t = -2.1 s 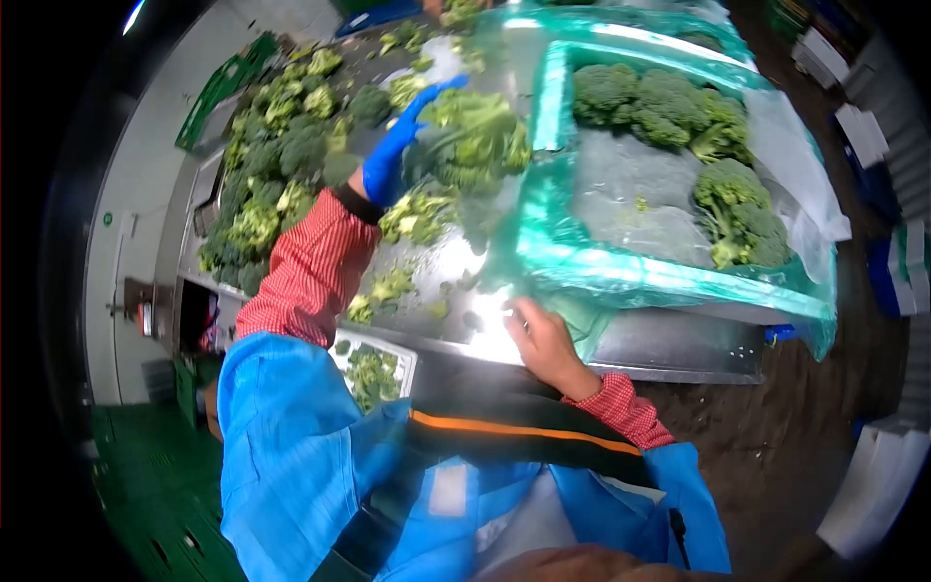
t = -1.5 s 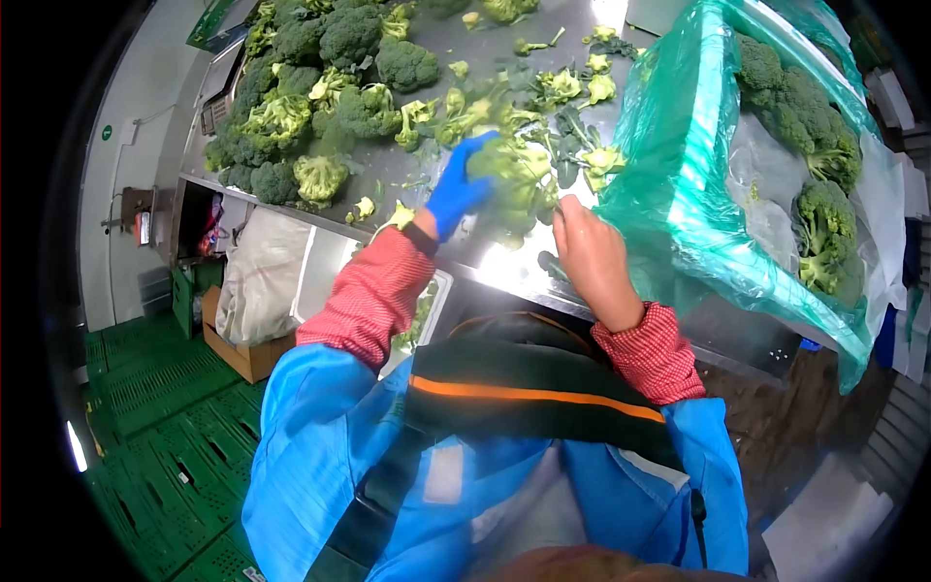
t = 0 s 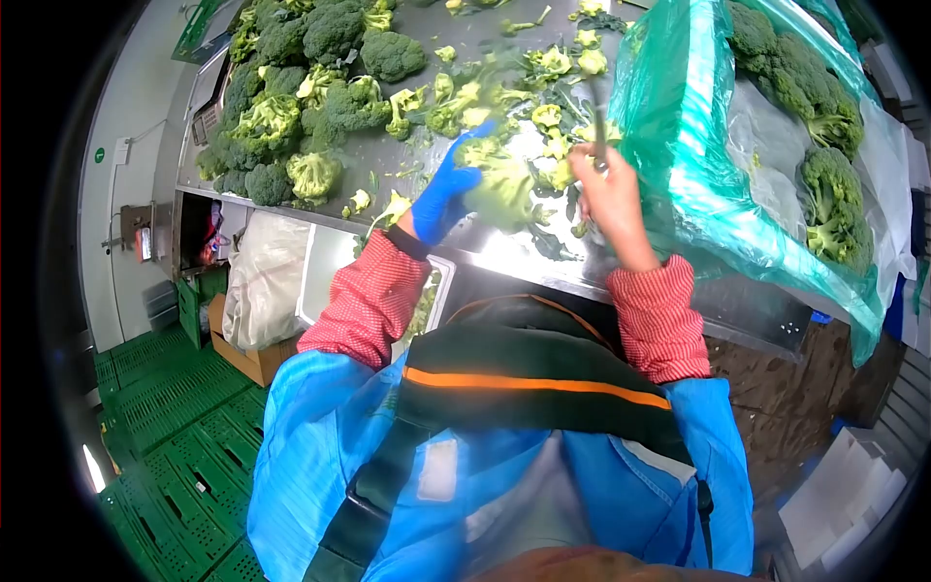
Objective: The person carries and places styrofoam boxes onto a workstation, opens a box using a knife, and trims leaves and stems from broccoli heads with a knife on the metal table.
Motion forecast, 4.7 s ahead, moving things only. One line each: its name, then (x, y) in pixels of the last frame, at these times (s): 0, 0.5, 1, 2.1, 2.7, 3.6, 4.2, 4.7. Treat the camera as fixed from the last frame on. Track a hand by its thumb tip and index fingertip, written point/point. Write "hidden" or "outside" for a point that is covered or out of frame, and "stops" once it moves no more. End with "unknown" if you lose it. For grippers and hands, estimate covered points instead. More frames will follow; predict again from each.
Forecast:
knife: (598, 131) (546, 173) (524, 179) hidden hidden (540, 158) (565, 165) (571, 154)
broccoli head: (499, 182) (460, 188) (401, 154) hidden (352, 155) stops
broccoli head: (749, 38) (749, 38) (749, 38) (771, 50) (580, 35) (505, 158) (490, 161) (493, 157)
left hand: (480, 172)/(497, 134) (435, 148)/(447, 140) (403, 158)/(385, 118) (766, 62)/(788, 29) (560, 30)/(561, 0) (485, 177)/(473, 133) (462, 154)/(470, 136) (463, 138)/(460, 116)
right hand: (574, 161)/(573, 157) (563, 191)/(564, 180) (510, 195)/(519, 164) (652, 295)/(655, 284) (590, 262)/(593, 244) (557, 192)/(568, 193) (565, 203)/(573, 198) (545, 178)/(570, 148)

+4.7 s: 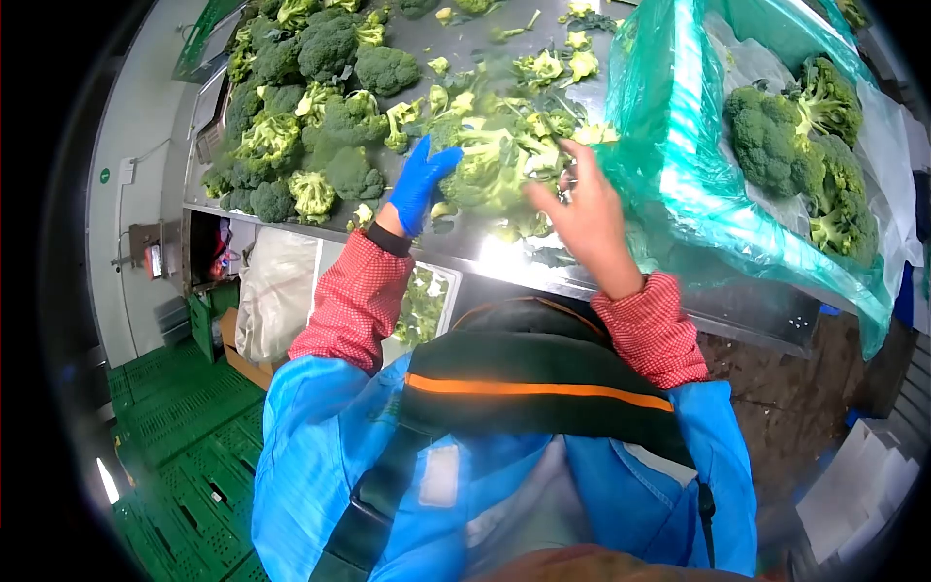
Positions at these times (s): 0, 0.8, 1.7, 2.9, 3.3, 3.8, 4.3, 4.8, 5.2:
knife: (561, 160) (500, 208) hidden (606, 255) (543, 198) (517, 168) (547, 166) (541, 181) (519, 147)
broccoli head: (487, 167) (430, 199) (297, 86) hidden hidden hidden hidden hidden hidden
broccoli head: (768, 140) (768, 140) (768, 140) (544, 48) (489, 156) (485, 163) (455, 161) (469, 177) (448, 188)
left hand: (455, 151)/(453, 128) (413, 150)/(434, 148) (322, 82)/(284, 68) (465, 43)/outside (446, 184)/(442, 119) (496, 196)/(446, 133) (418, 165)/(427, 141) (445, 165)/(441, 129) (412, 172)/(438, 121)
right hand: (537, 186)/(561, 155) (534, 217)/(539, 212) (527, 249)/(534, 241) (595, 259)/(598, 247) (544, 212)/(552, 202) (535, 199)/(542, 199) (552, 196)/(561, 196) (570, 196)/(577, 199) (518, 204)/(526, 160)

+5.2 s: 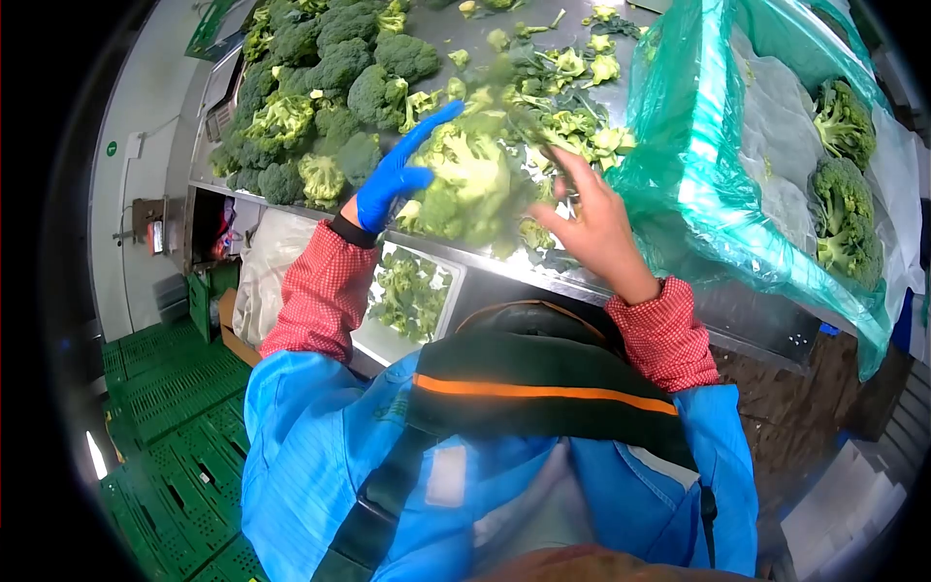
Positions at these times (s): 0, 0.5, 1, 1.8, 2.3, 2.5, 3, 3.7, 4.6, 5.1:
knife: (541, 145) (565, 137) (523, 188) (527, 219) hidden hidden hidden hidden (586, 166) (580, 140)
broccoli head: (465, 182) (507, 168) (457, 159) (259, 94) hidden hidden hidden hidden hidden hidden
broccoli head: (845, 215) (845, 215) (845, 215) (845, 215) (845, 215) (845, 215) (850, 236) (560, 69) (544, 156) (527, 164)
left hand: (433, 162)/(461, 113) (482, 176)/(470, 118) (451, 163)/(442, 108) (230, 88)/(245, 97) (703, 32)/(722, 13) (833, 139)/(851, 125) (844, 211)/(877, 210) (540, 47)/(517, 8) (539, 177)/(498, 128) (511, 195)/(492, 143)
right hand: (537, 203)/(548, 159) (542, 168)/(541, 184) (558, 208)/(565, 206) (525, 232)/(535, 227) (579, 264)/(585, 256) (613, 279)/(620, 269) (673, 292)/(672, 287) (601, 278)/(606, 264) (590, 195)/(593, 186) (552, 173)/(556, 167)

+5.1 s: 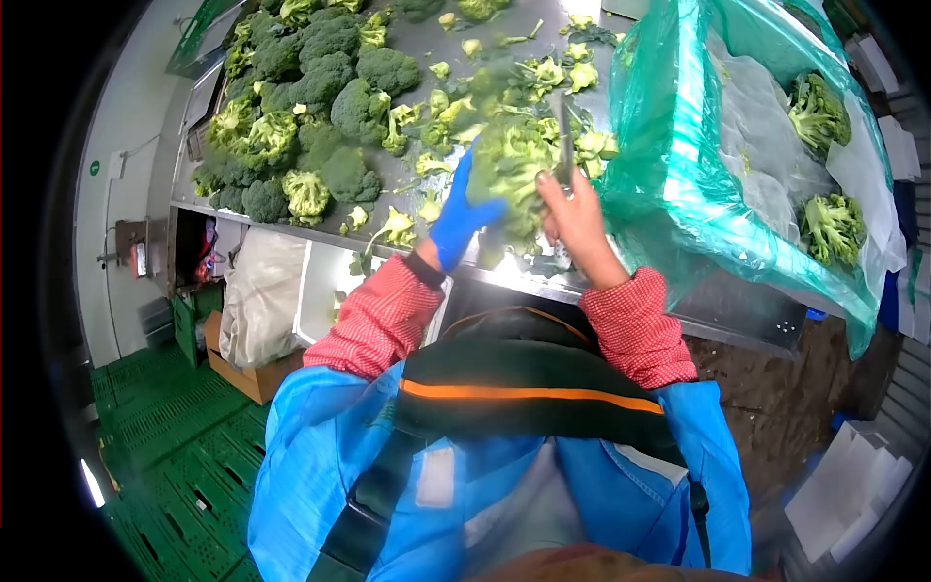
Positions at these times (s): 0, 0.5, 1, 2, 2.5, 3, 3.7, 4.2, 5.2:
knife: (564, 145) (517, 191) (530, 155) (537, 149) (537, 212) hidden hidden (594, 134) (538, 182)
broccoli head: (512, 172) (464, 165) (441, 163) (333, 118) hidden hidden hidden hidden hidden
broccoli head: (832, 228) (832, 228) (832, 228) (832, 228) (832, 228) (843, 239) (736, 57) (508, 144) (484, 169)
left hand: (500, 202)/(477, 152) (467, 179)/(451, 120) (422, 185)/(399, 112) (282, 124)/(321, 105) (355, 1)/outside (826, 249)/(862, 223) (665, 30)/(688, 27) (442, 179)/(428, 129) (477, 169)/(488, 166)
right hand: (539, 178)/(542, 173) (553, 210)/(560, 208) (530, 190)/(535, 188) (518, 185)/(517, 186) (534, 245)/(529, 243) (616, 282)/(618, 274) (612, 288)/(613, 270) (560, 162)/(549, 160) (547, 207)/(553, 208)

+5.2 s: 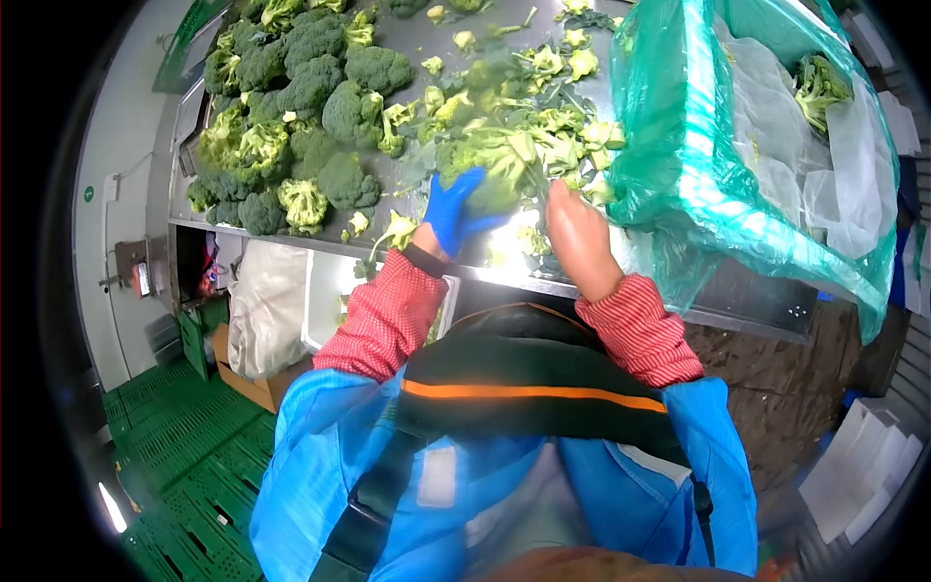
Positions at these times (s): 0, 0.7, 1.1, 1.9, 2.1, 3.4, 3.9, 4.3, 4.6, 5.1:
knife: (544, 178) (516, 187) (511, 203) (489, 204) (481, 190) hidden hidden hidden hidden (644, 131)
broccoli head: (487, 167) (451, 173) (413, 178) (420, 215) (449, 210) hidden hidden hidden hidden hidden
broccoli head: (820, 92) (820, 92) (820, 92) (820, 92) (820, 92) (820, 92) (798, 81) (776, 72) (622, 10) (511, 180)
white liner sheet: (861, 175) (861, 175) (861, 175) (861, 175) (861, 175) (861, 175) (834, 154) (836, 141) (770, 79) (720, 113)
left hand: (480, 169)/(491, 164) (435, 195)/(417, 148) (388, 187)/(382, 155) (416, 213)/(405, 179) (451, 218)/(422, 180) (818, 162)/(828, 139) (839, 98)/(842, 79) (804, 47)/(793, 20) outside (500, 152)/(492, 104)
right hand: (555, 203)/(562, 204) (555, 207)/(566, 207) (546, 221)/(553, 222) (489, 226)/(498, 204) (477, 217)/(485, 194) (611, 288)/(615, 277) (685, 288)/(673, 282) (654, 298)/(653, 278) (614, 299)/(614, 283) (681, 187)/(716, 128)

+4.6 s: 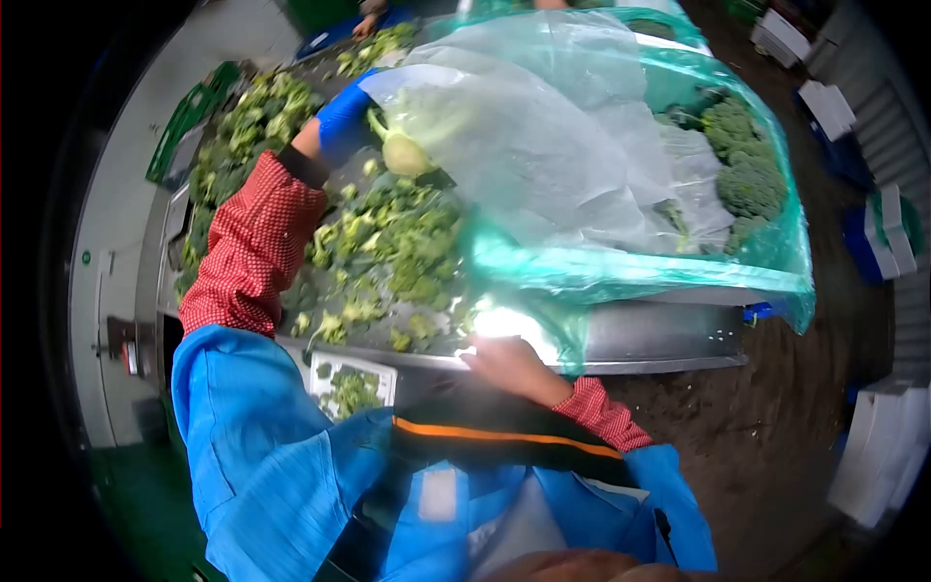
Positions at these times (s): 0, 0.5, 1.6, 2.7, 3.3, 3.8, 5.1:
knife: hidden (419, 220) (456, 281) (405, 264) (431, 250) (433, 247) (459, 249)
broccoli head: (412, 134) (393, 278) (413, 258) (394, 246) (404, 245) (403, 244) (358, 262)
white liner sheet: (531, 131) (529, 179) (623, 165) stops
left hand: (399, 89)/(415, 80) (376, 257)/(372, 221) (382, 251)/(384, 242) (382, 254)/(348, 240) (395, 254)/(360, 236) (399, 255)/(356, 233) (327, 270)/(332, 243)
right hand: (467, 357)/(470, 345) (463, 251)/(458, 199) (441, 288)/(447, 286) (416, 279)/(421, 279) (436, 269)/(443, 272) (438, 261)/(446, 264) (449, 273)/(454, 277)

